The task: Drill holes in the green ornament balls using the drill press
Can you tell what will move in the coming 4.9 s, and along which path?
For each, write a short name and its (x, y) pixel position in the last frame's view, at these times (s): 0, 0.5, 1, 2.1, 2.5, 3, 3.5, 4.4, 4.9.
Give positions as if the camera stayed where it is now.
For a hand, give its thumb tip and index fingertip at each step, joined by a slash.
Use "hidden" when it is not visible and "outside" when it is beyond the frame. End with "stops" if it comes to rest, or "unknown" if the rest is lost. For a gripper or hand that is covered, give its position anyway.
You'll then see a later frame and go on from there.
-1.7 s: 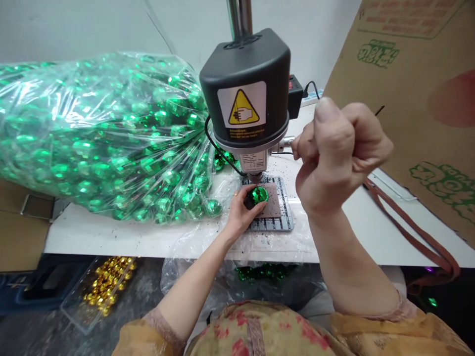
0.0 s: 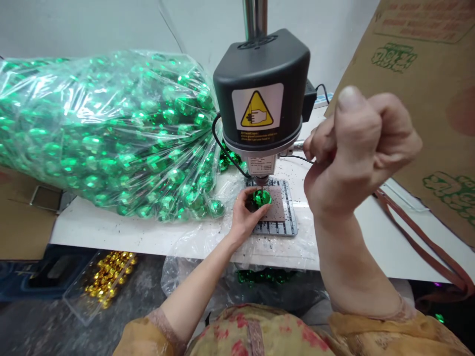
green faceted ornament ball: (261, 199) (273, 282) hidden hidden hidden hidden hidden hidden hidden
green faceted ornament ball: hidden hidden hidden (240, 198) (247, 202) (254, 196) (262, 197) stops
drill press feed lever: (310, 145) (310, 144) (308, 145) (310, 148) (314, 147) (318, 146) (317, 147) (307, 156) (305, 157)
left hand: (269, 202)/(258, 189) (274, 307)/(285, 300) (241, 174)/(243, 162) (230, 185)/(242, 187) (254, 202)/(244, 191) (258, 198)/(251, 187) (268, 204)/(262, 188) stops
right hand: (344, 95)/(341, 154) (352, 78)/(344, 139) (353, 78)/(341, 135) (361, 89)/(333, 145) (356, 86)/(342, 147) (349, 87)/(347, 146) (354, 80)/(350, 146) (338, 144)/(330, 187) (323, 163)/(327, 196)

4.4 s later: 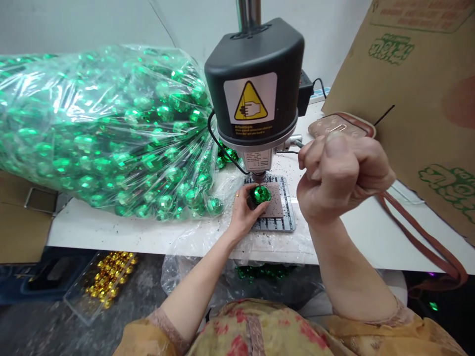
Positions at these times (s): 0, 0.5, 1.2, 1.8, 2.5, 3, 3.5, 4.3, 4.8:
green faceted ornament ball: (261, 195) (261, 195) (261, 195) (272, 266) hidden hidden hidden hidden hidden
green faceted ornament ball: hidden hidden hidden hidden hidden hidden (224, 164) (242, 199) (252, 195)
drill press feed lever: (304, 149) (301, 151) (303, 154) (308, 137) (306, 138) (304, 136) (306, 135) (312, 139) (316, 137)
left hand: (268, 201)/(258, 185) (268, 201)/(258, 187) (267, 201)/(257, 187) (274, 279)/(284, 273) (270, 297)/(275, 295) (230, 156)/(230, 151) (229, 165)/(223, 159) (250, 201)/(239, 186) (258, 200)/(249, 188)
right hand: (333, 136)/(326, 181) (319, 157)/(323, 191) (313, 170)/(322, 198) (344, 47)/(338, 122) (354, 56)/(329, 123) (353, 59)/(328, 122) (353, 64)/(328, 125) (352, 60)/(343, 129) (356, 65)/(341, 132)

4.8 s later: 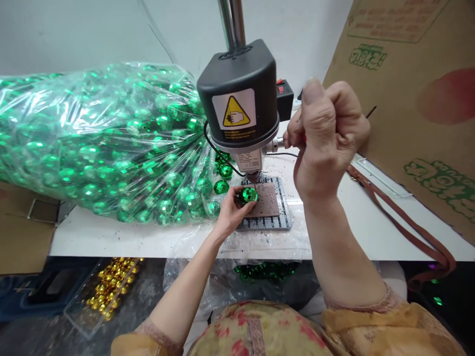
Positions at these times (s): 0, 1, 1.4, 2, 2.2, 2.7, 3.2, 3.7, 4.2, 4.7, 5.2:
green faceted ornament ball: (249, 196) (258, 195) (258, 195) (258, 196) (258, 196) (258, 196) (270, 267) hidden hidden hidden hidden
green faceted ornament ball: (221, 187) (221, 187) (221, 187) (221, 187) (221, 187) (221, 187) (221, 187) (221, 187) (227, 187) (249, 192) (258, 196)
drill press feed lever: (292, 138) (291, 144) (286, 146) (286, 150) (286, 152) (286, 153) (287, 139) stops
left hand: (255, 201)/(246, 189) (265, 201)/(254, 187) (265, 202)/(255, 187) (265, 201)/(254, 187) (265, 201)/(254, 187) (265, 202)/(255, 188) (275, 270)/(272, 257) (227, 201)/(235, 189) (227, 185)/(222, 178) (256, 198)/(244, 185) (264, 200)/(254, 187)
right hand: (311, 82)/(313, 133) (304, 108)/(312, 155) (305, 138)/(308, 176) (297, 154)/(310, 185) (297, 162)/(308, 189) (295, 164)/(310, 190) (304, 86)/(315, 134) (310, 86)/(310, 135) (311, 88)/(306, 136) (310, 88)/(314, 137) (308, 87)/(311, 138)

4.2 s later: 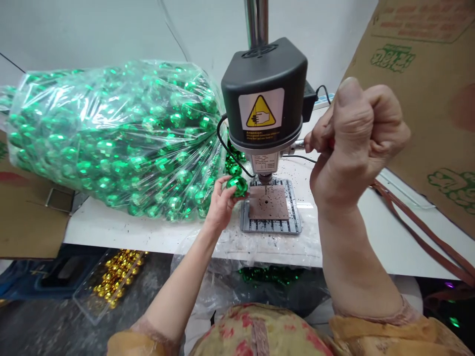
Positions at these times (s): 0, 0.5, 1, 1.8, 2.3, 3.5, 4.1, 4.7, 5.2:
green faceted ornament ball: (237, 187) (260, 193) (269, 197) (269, 196) (268, 196) (280, 278) hidden hidden hidden
green faceted ornament ball: (235, 169) (235, 169) (235, 169) (235, 169) (235, 169) (235, 169) (236, 181) (238, 192) (258, 195)
drill press feed lever: (312, 142) (315, 143) (316, 144) (309, 150) (307, 153) (312, 143) (312, 143) (314, 144) (317, 144)
left hand: (238, 185)/(232, 177) (265, 200)/(254, 186) (273, 202)/(264, 188) (275, 202)/(264, 188) (275, 202)/(265, 188) (286, 309)/(290, 293) (237, 176)/(244, 166) (235, 189)/(235, 178) (259, 195)/(253, 186)
right hand: (348, 88)/(334, 139) (348, 87)/(343, 140) (348, 86)/(340, 141) (332, 142)/(328, 179) (322, 158)/(331, 192) (340, 91)/(344, 141) (348, 94)/(336, 145) stops

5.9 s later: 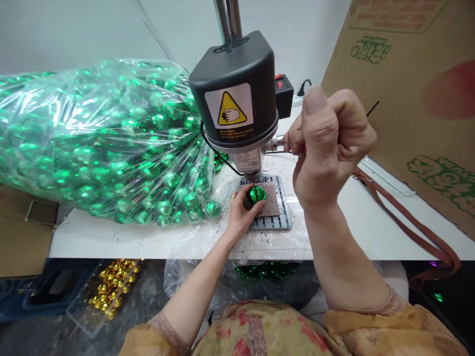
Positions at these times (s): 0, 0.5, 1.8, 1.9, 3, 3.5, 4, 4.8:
green faceted ornament ball: (258, 195) (257, 194) (256, 195) (256, 195) (255, 195) (254, 195) (241, 212) hidden
left hand: (263, 199)/(254, 185) (264, 199)/(255, 185) (264, 199)/(255, 185) (263, 199)/(255, 185) (265, 198)/(255, 185) (264, 199)/(252, 187) (259, 209)/(243, 200) (252, 241)/(262, 233)
right hand: (308, 89)/(312, 142) (307, 128)/(310, 170) (301, 138)/(312, 178) (298, 92)/(312, 146) (297, 162)/(312, 188) (301, 79)/(316, 135) (307, 57)/(315, 114) (307, 57)/(313, 122)

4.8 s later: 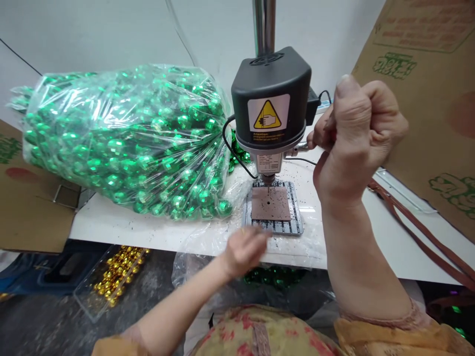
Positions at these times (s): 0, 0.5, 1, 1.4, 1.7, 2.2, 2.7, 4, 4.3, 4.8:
green faceted ornament ball: hidden hidden hidden (245, 207) (248, 209) (258, 197) (263, 196) (270, 198) stops
drill press feed lever: (315, 142) (315, 139) (319, 141) (316, 142) (316, 142) (318, 142) (319, 141) (315, 149) (312, 150) (311, 153)
right hand: (345, 74)/(342, 130) (343, 79)/(341, 133) (343, 88)/(341, 136) (345, 88)/(338, 137) (342, 91)/(341, 137) (346, 91)/(339, 139) (341, 93)/(344, 140) (334, 137)/(331, 176) (328, 147)/(333, 181) (319, 166)/(331, 195)

